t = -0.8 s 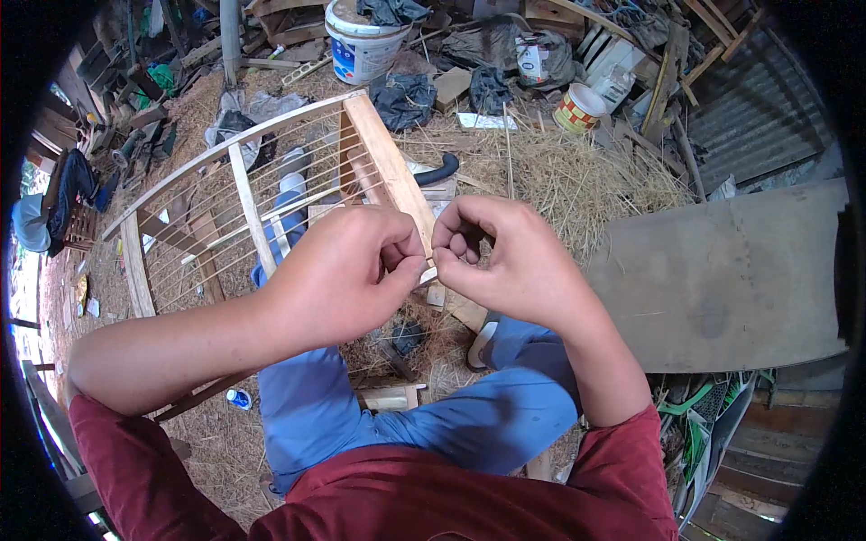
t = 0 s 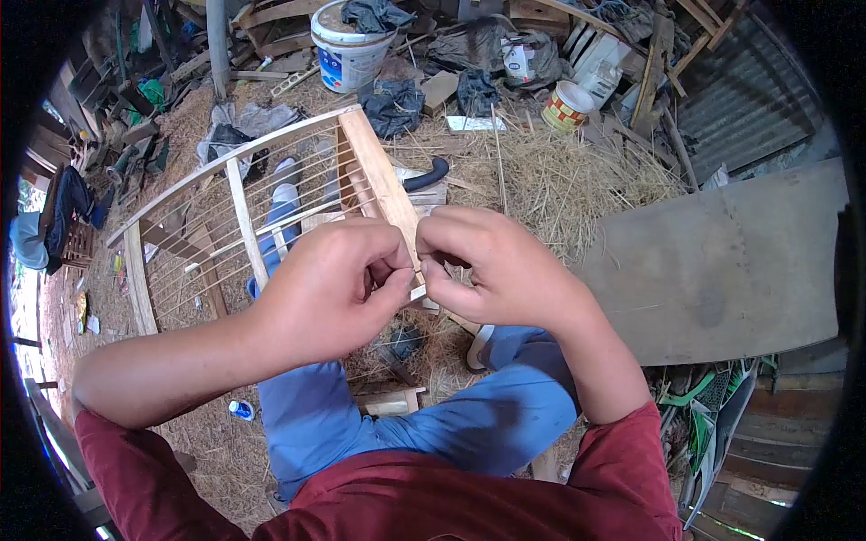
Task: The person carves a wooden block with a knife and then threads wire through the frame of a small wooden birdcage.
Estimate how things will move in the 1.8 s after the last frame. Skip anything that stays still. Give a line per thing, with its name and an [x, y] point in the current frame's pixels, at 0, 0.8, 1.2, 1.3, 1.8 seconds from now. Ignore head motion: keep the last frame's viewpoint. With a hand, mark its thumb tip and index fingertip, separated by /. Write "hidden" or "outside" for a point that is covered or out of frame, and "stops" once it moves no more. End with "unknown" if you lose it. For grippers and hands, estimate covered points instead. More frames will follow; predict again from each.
short thin wire: [418, 270] [418, 282] [419, 285] stops
left hand: [405, 279]/[396, 279] [404, 291]/[393, 293] stops
right hand: [435, 273]/[441, 256] [434, 295]/[445, 282] [432, 299]/[447, 287] [433, 300]/[449, 289] [434, 303]/[453, 293]

